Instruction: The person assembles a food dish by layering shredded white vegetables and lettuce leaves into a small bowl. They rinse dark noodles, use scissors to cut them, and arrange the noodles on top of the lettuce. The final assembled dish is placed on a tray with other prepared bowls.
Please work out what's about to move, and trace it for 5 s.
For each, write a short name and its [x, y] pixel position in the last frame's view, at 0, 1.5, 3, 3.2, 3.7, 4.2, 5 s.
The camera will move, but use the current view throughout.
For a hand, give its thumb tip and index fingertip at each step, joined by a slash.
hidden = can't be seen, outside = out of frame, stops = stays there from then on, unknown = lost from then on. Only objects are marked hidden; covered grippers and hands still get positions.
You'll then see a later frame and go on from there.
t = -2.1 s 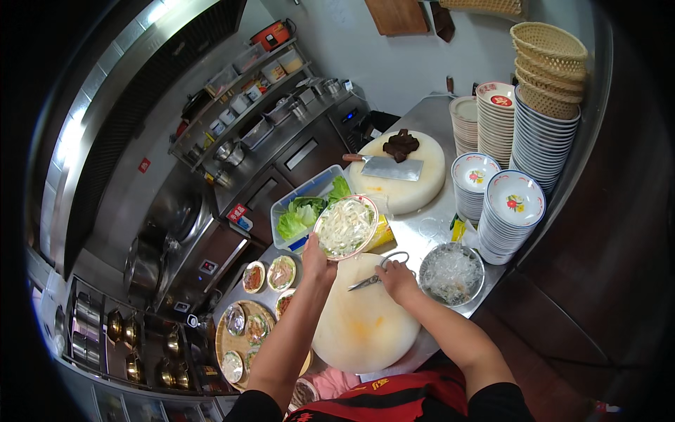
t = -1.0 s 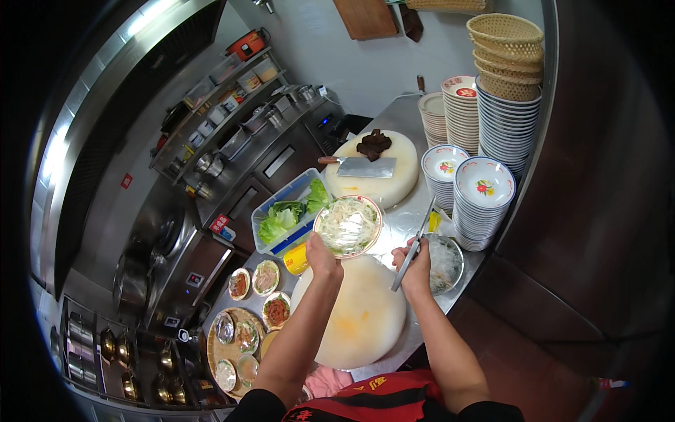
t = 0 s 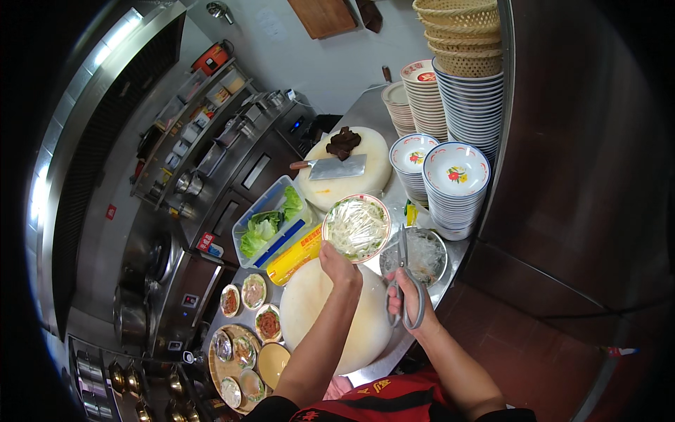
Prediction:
plastic-wrapped plate of white shreds: [356, 228] [359, 232] [338, 244] [341, 242] [325, 237] [339, 231] [329, 270]
gray kitchen scissors: [405, 276] [415, 265] [359, 319] stops
left hand: [323, 243]/[329, 234] [328, 222]/[340, 220] [308, 257]/[316, 248] [311, 259]/[319, 249] [300, 260]/[305, 247] [312, 281]/[334, 283] [296, 245]/[316, 246]
right hand: [398, 272]/[388, 278] [401, 265]/[404, 268] [388, 215]/[367, 205] [377, 220]/[366, 207] [371, 228]/[369, 222] [382, 211]/[361, 210] [340, 229]/[329, 232]

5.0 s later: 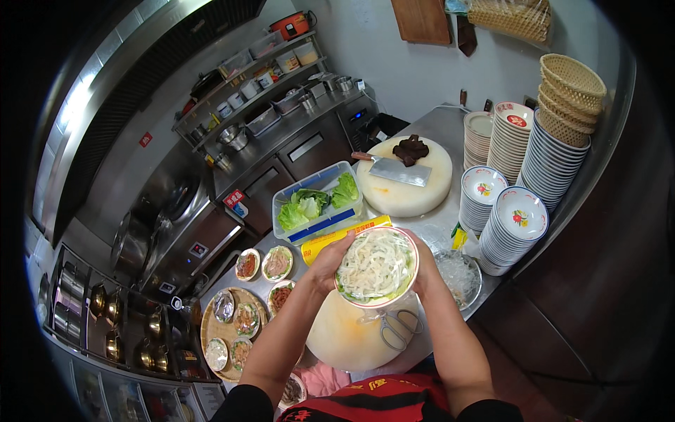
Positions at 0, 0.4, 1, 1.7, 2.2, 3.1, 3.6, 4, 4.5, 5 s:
plastic-wrapped plate of white shreds: [377, 267] [359, 240] [350, 225] [385, 227] [411, 239] [408, 248] [400, 253] [379, 248] [364, 266] [361, 276]
gray kitchen scissors: [392, 323] [392, 323] [387, 313] [420, 309] [458, 293] [464, 299] [444, 307] [386, 313] [380, 326] [380, 326]
left hand: [351, 233]/[370, 240] [331, 226]/[352, 226] [315, 226]/[332, 220] [350, 228]/[362, 220] [376, 234]/[388, 227] [395, 215]/[406, 223] [392, 218]/[404, 226] [353, 228]/[372, 229] [328, 249]/[344, 246] [325, 256]/[342, 253]
right hand: [402, 232]/[389, 231] [409, 241]/[403, 242] [389, 327]/[387, 312] [415, 310]/[402, 308] [449, 289]/[433, 296] [446, 304]/[431, 302] [425, 311]/[438, 303] [391, 311]/[396, 296] [396, 232]/[375, 231] [399, 210]/[368, 222]

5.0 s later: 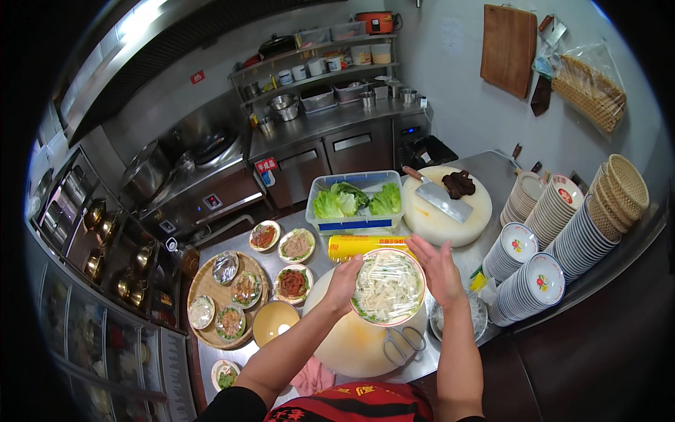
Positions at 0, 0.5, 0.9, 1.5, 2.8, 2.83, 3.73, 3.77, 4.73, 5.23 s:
plastic-wrapped plate of white shreds: [388, 287] [394, 293] [400, 303] [401, 299] [394, 262] [394, 261] [393, 266] [393, 267] [308, 291] [242, 301]
left hand: [359, 257]/[375, 259] [369, 260]/[384, 264] [380, 265]/[394, 274] [378, 261]/[395, 264] [352, 259]/[364, 254] [351, 258]/[364, 253] [342, 246]/[363, 234] [341, 247]/[363, 234] [268, 319]/[272, 308] [232, 326]/[233, 321]
right hand: [448, 240]/[412, 239] [427, 242]/[393, 255] [427, 236]/[390, 259] [452, 242]/[422, 249] [436, 268]/[430, 261] [435, 267]/[430, 261] [432, 265]/[415, 257] [432, 265]/[416, 257] [320, 266]/[306, 270] [249, 274]/[245, 279]

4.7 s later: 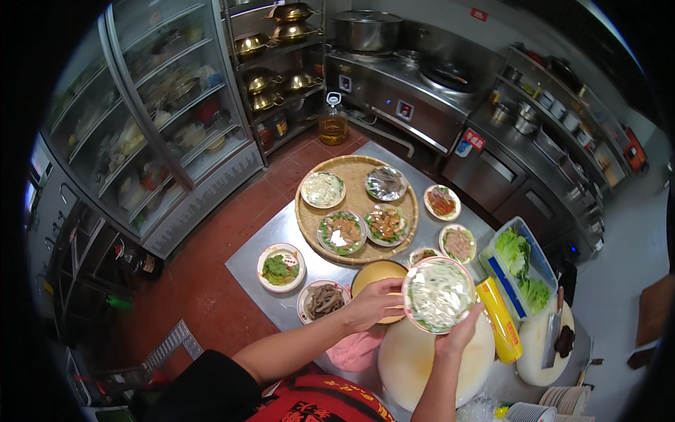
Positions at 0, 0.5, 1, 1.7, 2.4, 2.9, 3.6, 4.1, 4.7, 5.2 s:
plastic-wrapped plate of white shreds: [439, 294] [382, 235] [347, 172] [360, 183] [370, 184] stops
gray kitchen scissors: hidden hidden hidden hidden hidden hidden [444, 389] [468, 364] [412, 378] [414, 375]
plastic-wrapped plate of dark slices: [386, 184] [386, 184] [387, 186] [465, 236] [459, 270] [458, 261] stops
left hand: [407, 295]/[414, 286] [350, 244]/[354, 240] [325, 184]/[324, 182] [336, 181]/[338, 179] [348, 180]/[346, 178] [288, 303]/[289, 302] [287, 293]/[288, 286] [424, 329]/[433, 327] [391, 376]/[406, 375] [422, 347]/[431, 345]
right hand: [483, 304]/[465, 288] [421, 231]/[408, 225] [403, 208]/[401, 208] [477, 273]/[476, 273] [469, 304]/[467, 301] [465, 344]/[468, 333] [433, 404]/[447, 392] [454, 378]/[462, 371] [576, 386]/[576, 387] [571, 409]/[572, 412]

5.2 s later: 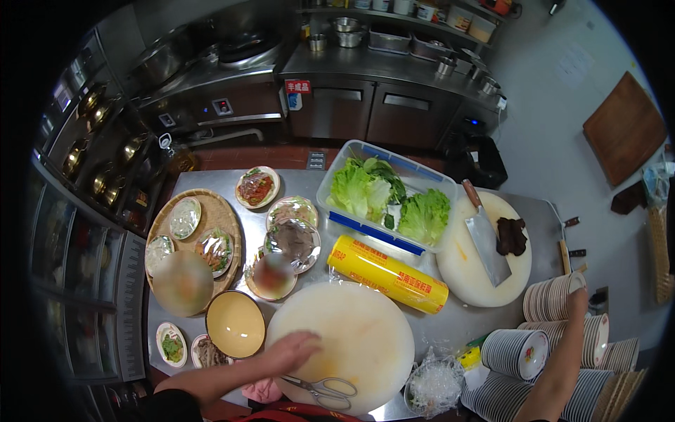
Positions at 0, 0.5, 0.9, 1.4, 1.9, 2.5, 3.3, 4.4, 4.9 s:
small white plate with red rim pattern: [577, 290] [571, 248] [360, 325] [345, 333] stops
narrow green lettuce leaf: [425, 215] [425, 215] [425, 215] [424, 216] [421, 196] [423, 214] [437, 204] [439, 208] [464, 212]
left hand: [310, 354]/[319, 347] [346, 201]/[348, 193] [394, 207]/[394, 204] [405, 214]/[403, 213] [395, 193]/[397, 183] [405, 232]/[402, 222] [405, 230]/[402, 223] [411, 217]/[410, 215] [405, 206]/[401, 207]
right hand: [571, 295]/[574, 297] [576, 272]/[581, 267] [378, 359]/[372, 348] [380, 359]/[376, 346] [436, 227]/[439, 227] [408, 232]/[414, 220] [413, 222]/[420, 213] [416, 227]/[419, 219] [442, 238]/[441, 232]

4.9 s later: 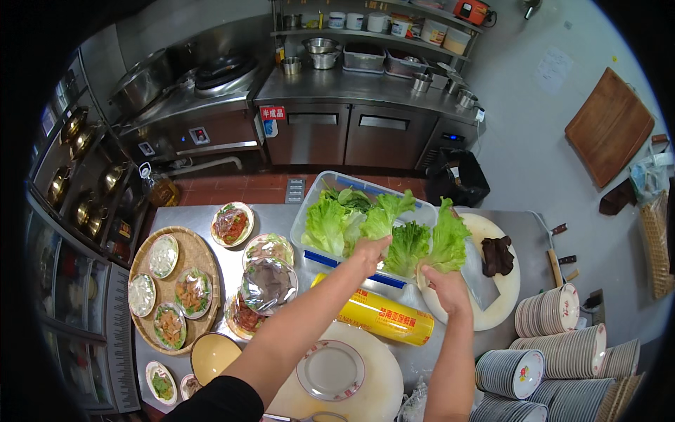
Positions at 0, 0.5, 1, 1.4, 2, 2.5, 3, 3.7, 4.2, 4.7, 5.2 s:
narrow green lettuce leaf: [446, 243] [379, 318] [340, 346] [340, 357] [347, 349] [345, 353] [344, 361] [406, 332] [344, 360] [342, 370] [341, 357]
broad green lettuce leaf: [385, 215] [383, 238] [383, 238] [383, 238] [383, 238] [383, 238] [390, 238] [361, 265] [325, 360] [327, 369] [327, 359]
left hand: [386, 237]/[382, 238] [373, 309]/[379, 297] [335, 351]/[337, 344] [331, 358]/[323, 334] [324, 339]/[321, 317] [330, 259]/[331, 253] [374, 232]/[369, 227] [349, 259]/[353, 257] [321, 368]/[323, 360] [308, 382]/[297, 357] [326, 396]/[326, 372]
right hand: [425, 270]/[423, 263] [396, 340]/[411, 328] [344, 358]/[348, 347] [339, 366]/[357, 351] [362, 360]/[365, 346] [356, 376]/[353, 364] [345, 386]/[348, 377] [394, 359]/[399, 346] [346, 381]/[362, 365] [364, 392]/[380, 365] [344, 392]/[336, 363]

